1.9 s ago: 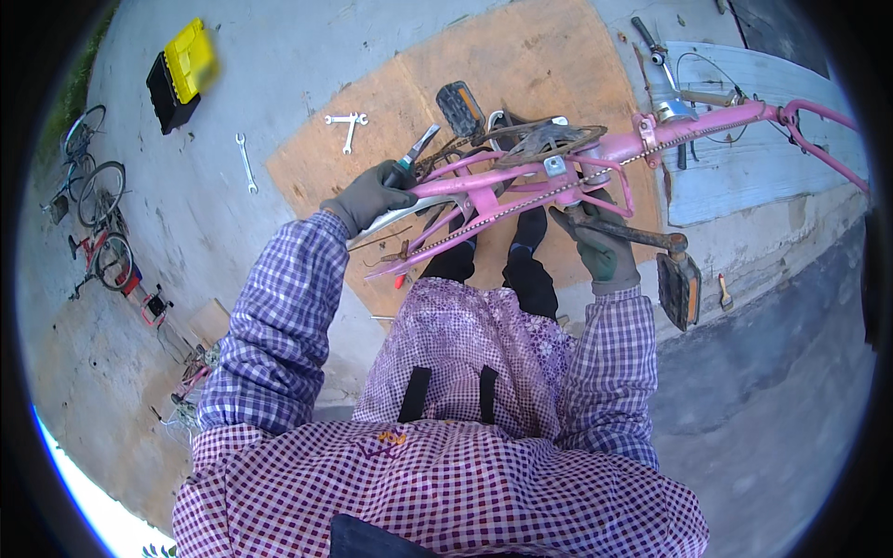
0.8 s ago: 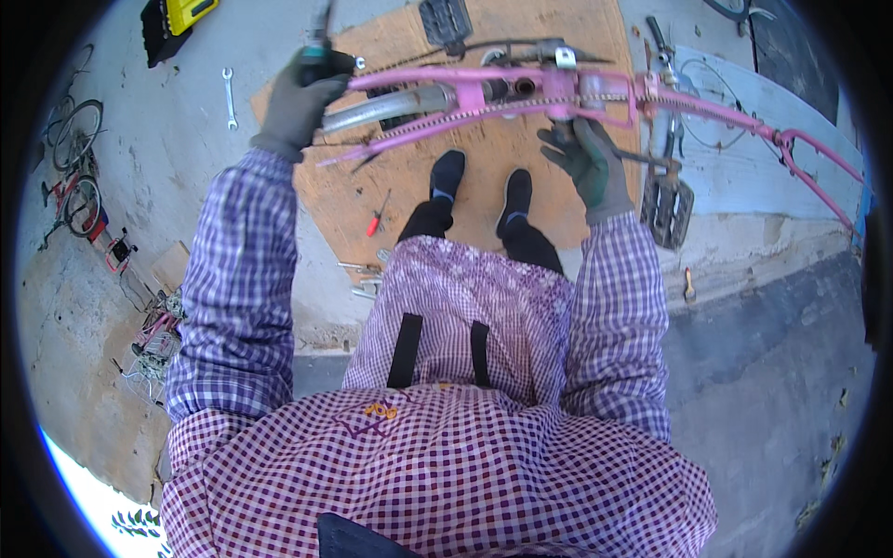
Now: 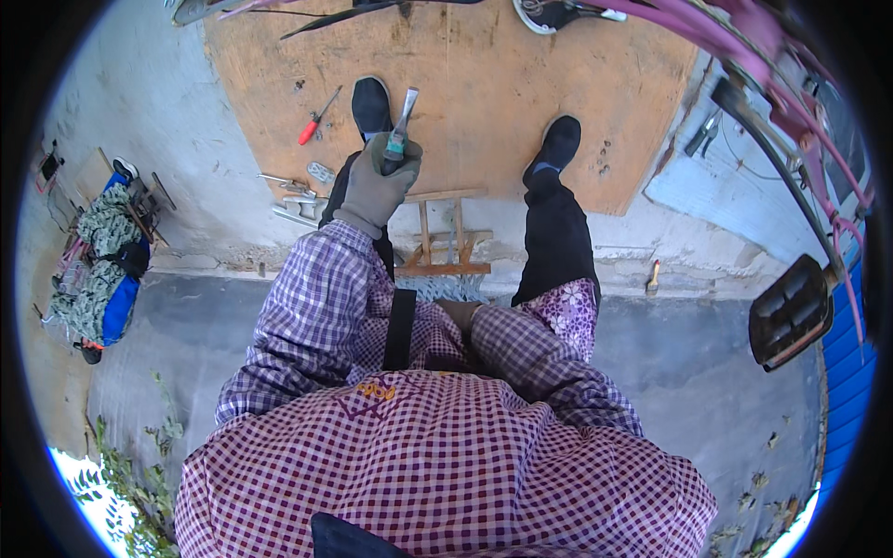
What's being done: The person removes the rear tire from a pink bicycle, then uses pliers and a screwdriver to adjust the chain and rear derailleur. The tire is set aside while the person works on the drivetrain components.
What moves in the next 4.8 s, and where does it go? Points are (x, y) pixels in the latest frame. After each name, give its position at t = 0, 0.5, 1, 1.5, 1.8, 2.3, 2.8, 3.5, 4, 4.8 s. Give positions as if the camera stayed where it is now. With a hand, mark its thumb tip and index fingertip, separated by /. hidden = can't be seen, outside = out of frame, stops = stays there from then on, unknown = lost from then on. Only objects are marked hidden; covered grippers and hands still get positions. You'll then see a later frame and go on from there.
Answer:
green-handled pliers: (399, 135) (505, 113) (492, 161) (437, 149) (355, 140) (410, 158) (439, 147) (443, 193) (384, 232) (376, 214)
small wooden stool: (442, 234) (507, 248) (489, 258) hidden hidden hidden hidden hidden hidden hidden
left hand: (411, 168)/(411, 148) (513, 160)/(509, 142) (490, 193)/(486, 181) (425, 184)/(420, 167) (381, 155)/(381, 150) (426, 152)/(436, 162) (468, 177)/(460, 159) (468, 224)/(449, 218) (406, 265)/(392, 270) (288, 260)/(287, 262)
right hand: (425, 322)/(418, 314) (469, 298)/(472, 288) (462, 300)/(467, 296) (426, 282)/(431, 273) (421, 265)/(426, 250) (441, 222)/(450, 201) (443, 220)/(452, 188) (434, 265)/(440, 264) (395, 289)/(396, 278) (375, 237)/(381, 236)

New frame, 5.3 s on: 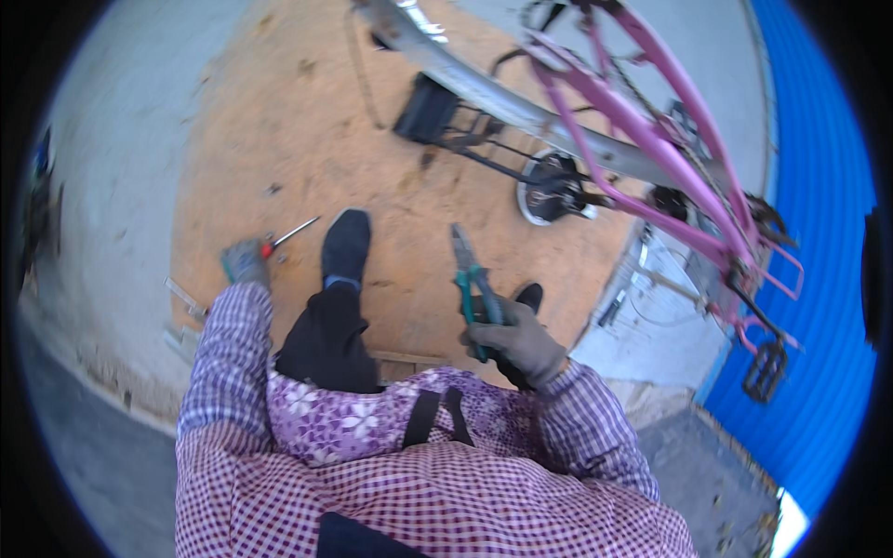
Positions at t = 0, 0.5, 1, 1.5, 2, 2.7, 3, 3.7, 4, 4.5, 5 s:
green-handled pliers: (470, 282) (519, 354) (489, 345) (480, 336) (414, 359) (421, 343) (454, 354) (428, 327) (423, 151) (408, 89) (404, 114)
red-handled screwdriver: (275, 244) (242, 295) (537, 377) (516, 361) (456, 383) (490, 380) (490, 364) (494, 350) (503, 226) (531, 168) (497, 173)
left hand: (270, 241)/(265, 244) (269, 342)/(253, 314) (489, 414)/(503, 385) (451, 364)/(441, 349) (441, 384)/(445, 360) (425, 368)/(429, 349) (452, 415)/(449, 368) (405, 367)/(405, 341) (414, 165)/(404, 165) (395, 95)/(393, 94) (403, 103)/(400, 106)
right hand: (486, 338)/(484, 325) (503, 404)/(493, 371) (492, 375)/(461, 363) (482, 374)/(456, 359) (427, 402)/(419, 388) (456, 392)/(442, 374) (458, 379)/(449, 370) (462, 363)/(451, 350) (481, 234)/(473, 238) (512, 176)/(507, 183) (479, 182)/(477, 189)

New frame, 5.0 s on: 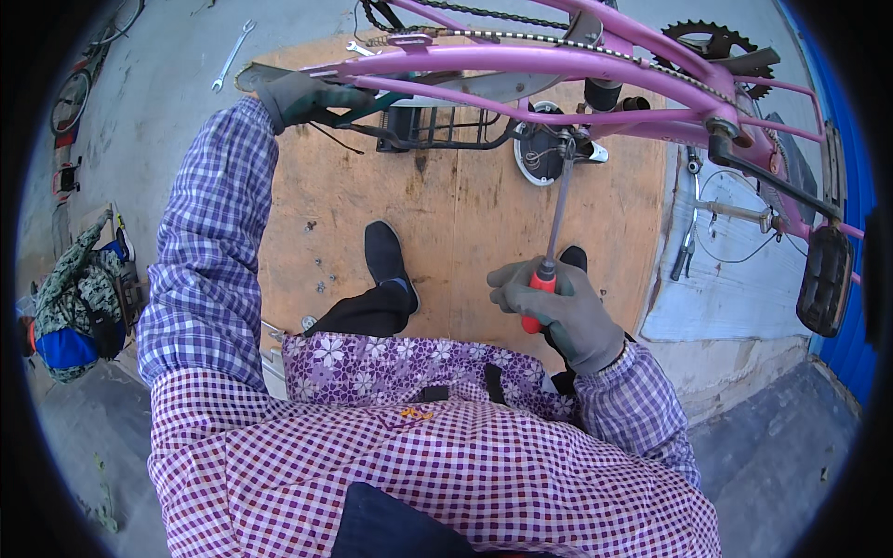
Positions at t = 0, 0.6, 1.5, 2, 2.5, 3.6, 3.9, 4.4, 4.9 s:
green-handled pliers: (371, 105) (379, 98) (390, 88) hidden hidden hidden hidden (488, 104) (471, 95)
red-handled screwdriver: (547, 265) (548, 277) (554, 284) (578, 284) (595, 279) (620, 253) (635, 248) (690, 216) (678, 181)
left hand: (361, 93)/(364, 85) (364, 77)/(370, 67) (379, 93)/(391, 81) (392, 85)/(403, 82) (391, 100)/(403, 78) (405, 107)/(428, 75) (397, 100)/(417, 67) (440, 57)/(453, 59) (420, 61)/(439, 65)
right hand: (515, 298)/(510, 294) (515, 312)/(515, 309) (526, 316)/(524, 299) (559, 315)/(562, 307) (584, 307)/(589, 303) (614, 275)/(620, 278) (640, 273)/(634, 265) (702, 247)/(698, 222) (695, 205)/(686, 188)

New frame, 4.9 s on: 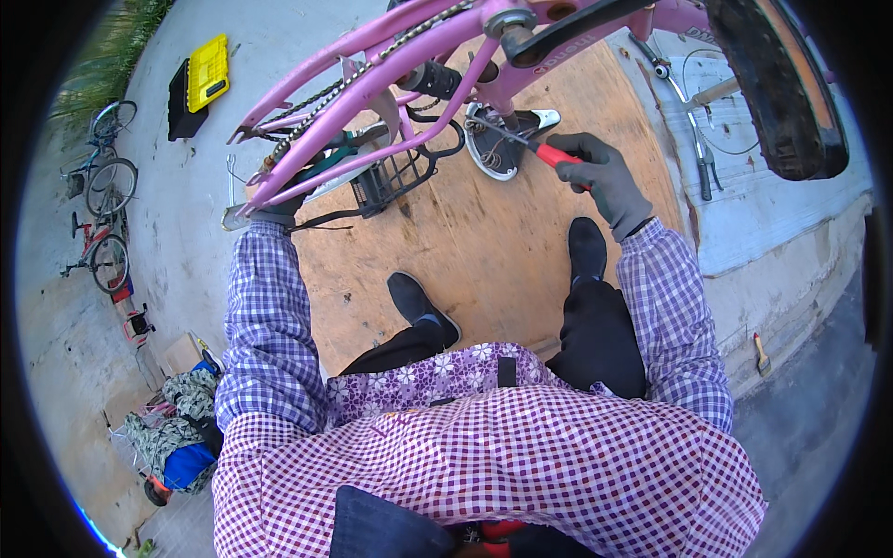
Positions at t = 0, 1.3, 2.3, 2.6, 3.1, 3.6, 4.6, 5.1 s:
green-handled pliers: (335, 155) (342, 142) (348, 138) (348, 138) (344, 138) (341, 144) stops
red-handled screwdriver: (534, 146) (520, 105) (529, 104) (531, 103) (528, 101) (527, 107) (520, 102) (518, 105)
left hand: (282, 154)/(302, 144) (300, 160)/(298, 144) (308, 161)/(298, 141) (310, 163)/(299, 141) (309, 165)/(297, 142) (306, 173)/(294, 148) stops
right hand: (558, 163)/(552, 147) (579, 90)/(560, 96) (587, 91)/(570, 91) (588, 92)/(571, 91) (585, 82)/(569, 105) (582, 82)/(568, 93) (579, 86)/(563, 86) (573, 89)/(559, 87)

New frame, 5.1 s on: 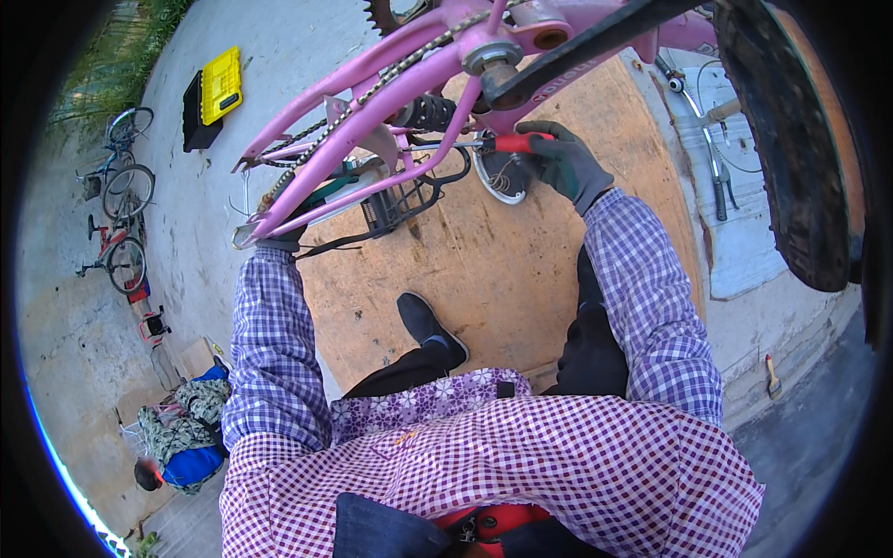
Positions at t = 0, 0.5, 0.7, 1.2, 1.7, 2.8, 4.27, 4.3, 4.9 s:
green-handled pliers: (338, 179) (336, 181) (334, 185) (329, 187) (328, 187) (330, 191) (285, 239) stops
red-handled screwdriver: (487, 144) (483, 148) (486, 156) (474, 155) (473, 152) (474, 156) (388, 209) (390, 208) (395, 214)
left hand: (306, 203)/(297, 183) (289, 200)/(288, 181) (288, 200)/(288, 183) (286, 203)/(287, 188) (284, 203)/(286, 187) (287, 206)/(285, 189) (249, 243)/(252, 227) stops
right hand: (533, 127)/(522, 125) (528, 129)/(517, 129) (519, 150)/(519, 157) (514, 136)/(512, 153) (512, 139)/(507, 144) (515, 147)/(507, 140) (406, 195)/(409, 200) (410, 194)/(414, 203) (411, 205)/(413, 212)

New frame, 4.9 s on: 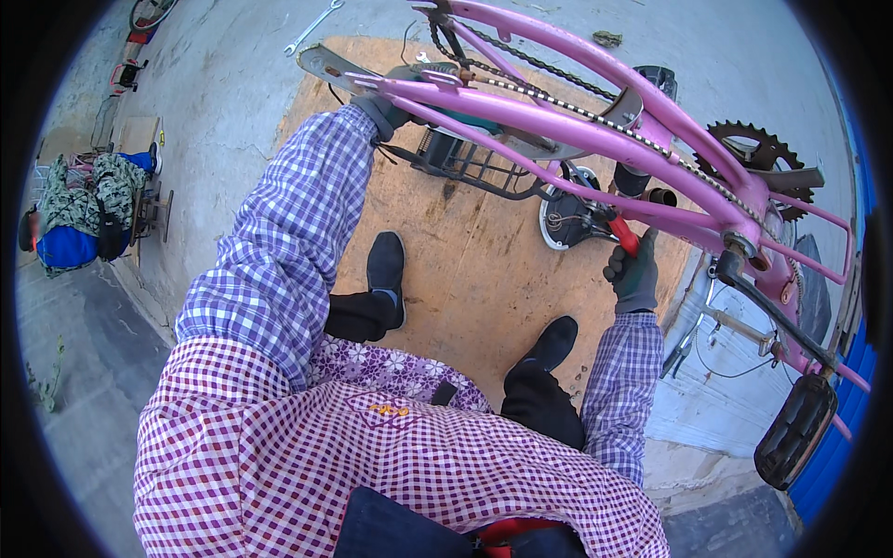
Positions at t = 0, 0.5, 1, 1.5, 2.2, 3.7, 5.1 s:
green-handled pliers: (472, 123) (473, 120) (482, 124) (487, 124) (492, 124) (493, 125) (522, 132)
red-handled screwdriver: (610, 216) (612, 214) (613, 220) (620, 222) (623, 225) (627, 224) (641, 234)
left hand: (430, 90)/(436, 81) (435, 86)/(441, 80) (441, 87)/(448, 82) (448, 84)/(454, 77) (454, 88)/(463, 80) (459, 87)/(462, 79) (488, 81)/(500, 78)
right hand: (642, 230)/(623, 229) (647, 230)/(626, 222) (646, 234)/(629, 225) (655, 239)/(642, 225) (653, 243)/(638, 230) (654, 247)/(646, 232) (666, 253)/(658, 240)

